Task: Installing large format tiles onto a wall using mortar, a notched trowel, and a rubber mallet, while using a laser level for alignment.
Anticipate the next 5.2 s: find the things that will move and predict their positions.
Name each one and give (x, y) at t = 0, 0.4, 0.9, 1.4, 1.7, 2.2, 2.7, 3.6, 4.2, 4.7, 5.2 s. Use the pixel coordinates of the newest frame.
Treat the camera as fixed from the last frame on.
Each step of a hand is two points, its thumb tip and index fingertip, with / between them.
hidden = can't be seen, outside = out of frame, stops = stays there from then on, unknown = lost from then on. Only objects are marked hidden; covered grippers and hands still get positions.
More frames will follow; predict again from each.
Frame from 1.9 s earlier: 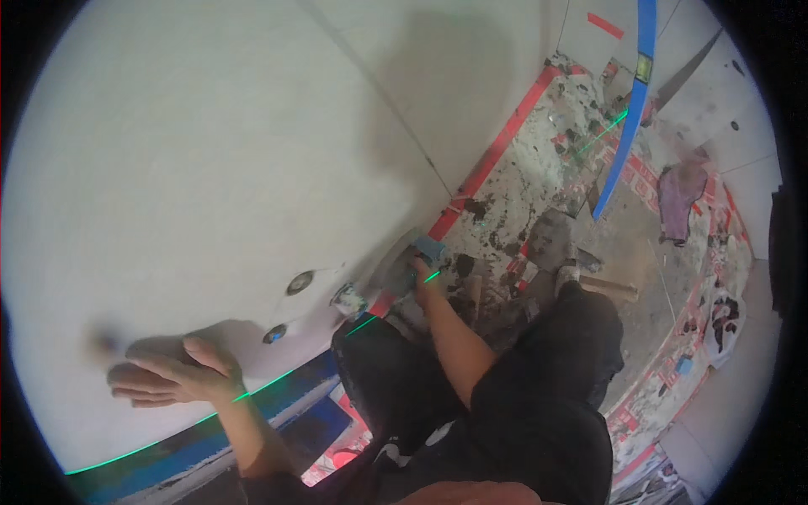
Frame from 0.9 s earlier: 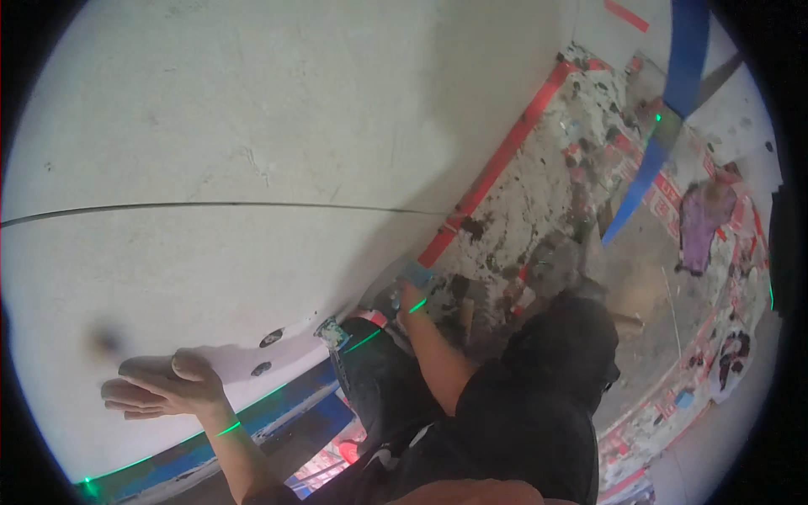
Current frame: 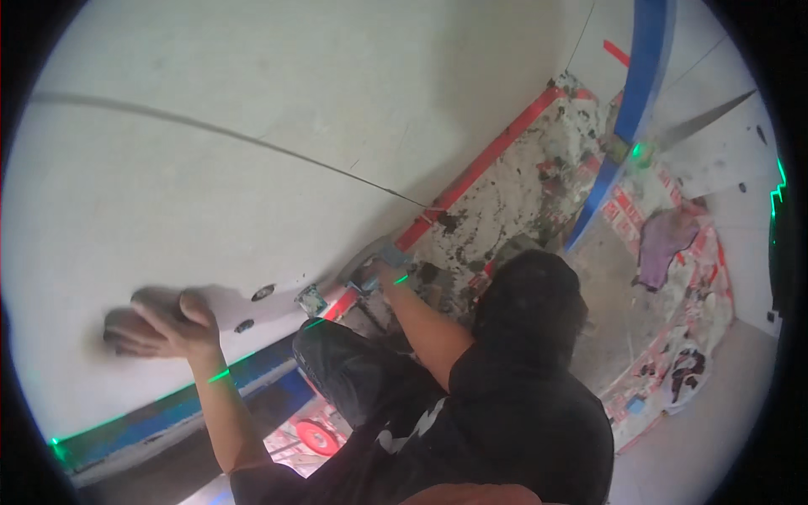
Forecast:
small thin spacer stick: hidden hidden hidden hidden hidden (359, 154) (383, 148) (400, 219) (375, 159) (354, 145) (349, 156)
left hand: (188, 294)/(130, 296) (188, 300)/(139, 297) (180, 283)/(139, 283) (188, 301)/(137, 301) (199, 287)/(155, 284) (211, 301)/(180, 286) (207, 303)/(183, 287) (206, 299)/(182, 288) (205, 308)/(181, 292) stops
right hand: (379, 261)/(380, 256) (366, 313)/(372, 308) (623, 311)/(627, 313) (609, 303)/(610, 301) (507, 258)/(508, 251) (356, 168)/(360, 164) (385, 154)/(388, 149) (404, 214)/(395, 209) (380, 170)/(382, 159) (357, 158)/(363, 158) (351, 165)/(356, 162)

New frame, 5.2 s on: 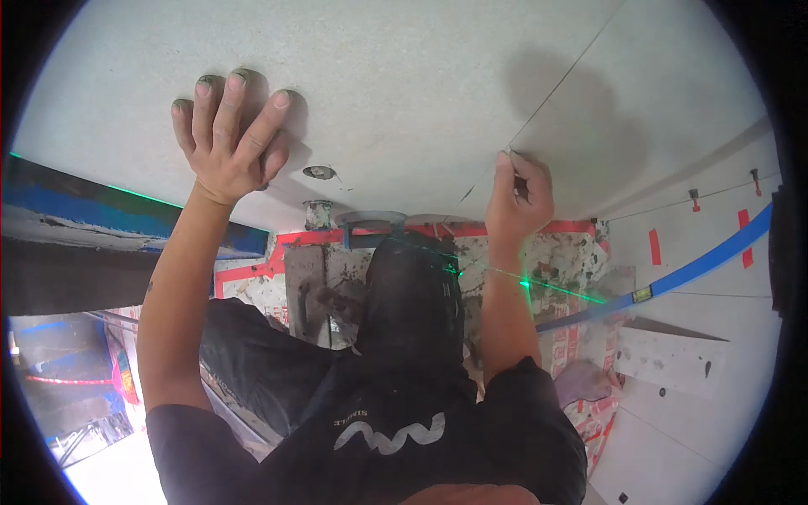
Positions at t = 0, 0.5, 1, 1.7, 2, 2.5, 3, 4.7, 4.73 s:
left hand: (280, 137)/(288, 96) (286, 135)/(289, 93) (283, 138)/(282, 94) (266, 135)/(254, 89) (263, 136)/(250, 90) (265, 136)/(257, 92) (262, 137)/(255, 95) (290, 136)/(304, 99) (294, 137)/(307, 100)
right hand: (503, 160)/(508, 162) (503, 169)/(506, 169) (461, 239)/(463, 240) (470, 287)/(469, 283) (461, 259)/(464, 256) (445, 239)/(453, 235) (441, 229)/(446, 232) (522, 164)/(525, 156) (536, 160)/(539, 152)

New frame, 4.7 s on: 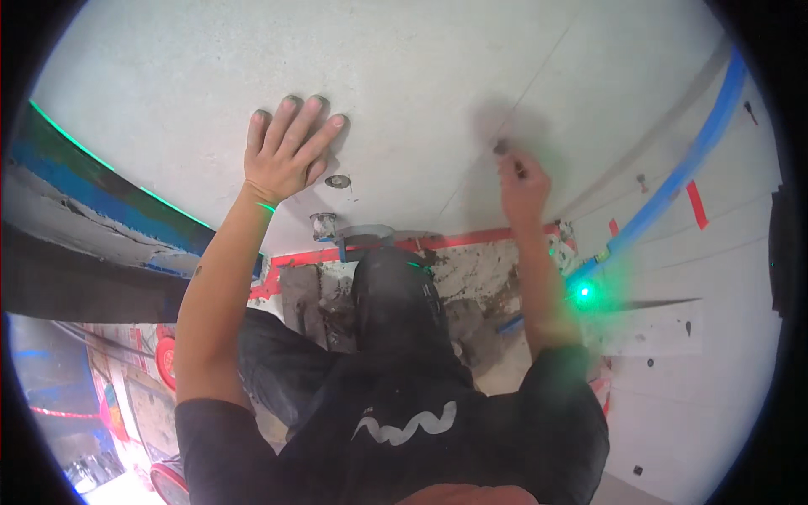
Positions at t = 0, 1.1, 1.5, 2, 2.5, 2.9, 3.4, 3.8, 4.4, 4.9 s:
purple cleaning rag: (570, 368) (570, 368) (570, 368) (570, 368) (570, 368) (578, 365) (525, 349) (466, 183) hidden (532, 69)
small black tile leveling spacer: (501, 148) (498, 148) (489, 162) hidden hidden hidden hidden hidden hidden hidden
left hand: (320, 151)/(337, 120) (232, 73)/(214, 24) (231, 78)/(212, 29) (241, 84)/(214, 34) unknown
right hand: (501, 163)/(503, 157) (496, 145)/(500, 147) (484, 158)/(488, 157) (436, 263)/(437, 259) (532, 369)/(536, 364) (569, 392)/(566, 397) (558, 347)/(551, 345) (451, 202)/(470, 186) unknown

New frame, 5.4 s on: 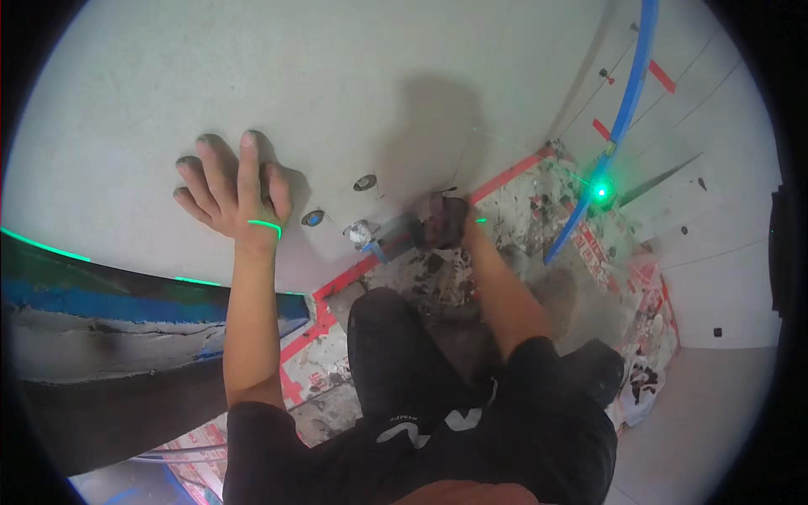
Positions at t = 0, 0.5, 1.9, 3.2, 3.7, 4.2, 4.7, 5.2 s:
purple cleaning rag: (439, 221) (605, 329) (588, 360) stops
left hand: (268, 168)/(247, 135) (293, 178)/(272, 148) (291, 232)/(276, 202) (385, 249)/(380, 257) (380, 251)/(385, 254) (371, 257)/(367, 260) (370, 256)/(370, 259) (376, 272)/(367, 275)
right hand: (464, 203)/(447, 206) (610, 328)/(610, 321) (517, 329)/(516, 313) (485, 234)/(489, 226) (390, 262)/(383, 254) (387, 273)/(377, 265) (387, 276)/(378, 268) (392, 276)/(382, 272)

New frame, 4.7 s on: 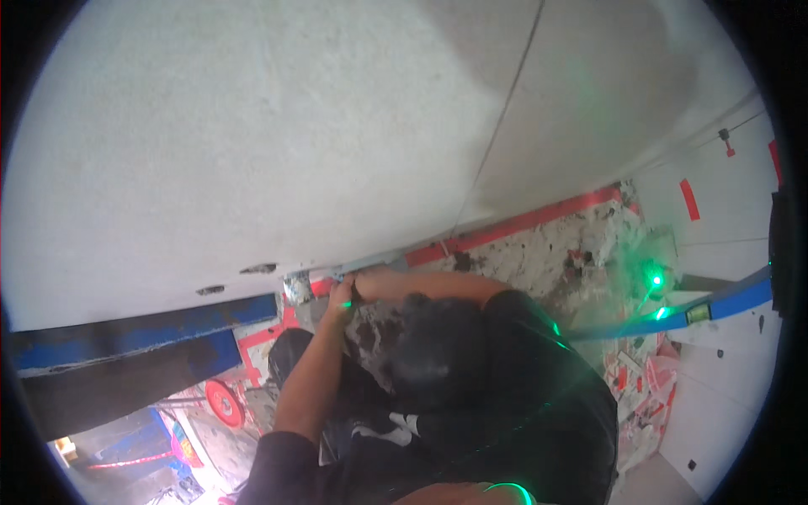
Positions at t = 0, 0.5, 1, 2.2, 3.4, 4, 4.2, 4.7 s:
left hand: (349, 270)/(354, 270) (357, 285)/(350, 281) (350, 267)/(349, 265) (361, 282)/(351, 266) (391, 287)/(381, 265) (387, 292)/(376, 274) (381, 291)/(369, 277) (385, 292)/(374, 272)
right hand: (361, 300)/(357, 285) (368, 302)/(360, 291) (365, 290)/(356, 280) (432, 243)/(433, 229) (440, 246)/(443, 242) (429, 249)/(434, 243) (420, 251)/(427, 247) (422, 257)/(421, 252)

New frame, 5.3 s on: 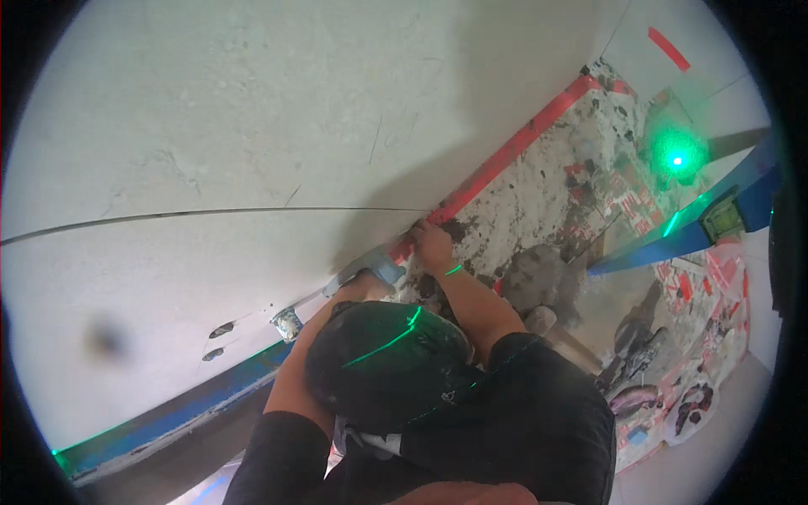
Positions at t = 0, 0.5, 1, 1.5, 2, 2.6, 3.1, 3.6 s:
left hand: (395, 280)/(389, 258) (394, 297)/(391, 277) (408, 291)/(411, 277) (87, 375)/(51, 385) unknown
right hand: (416, 242)/(411, 235) (414, 240)/(412, 231) (476, 254)/(481, 242) (515, 399)/(507, 357) (385, 357)/(388, 325) (412, 310)/(427, 279) (436, 449)/(454, 428) outside

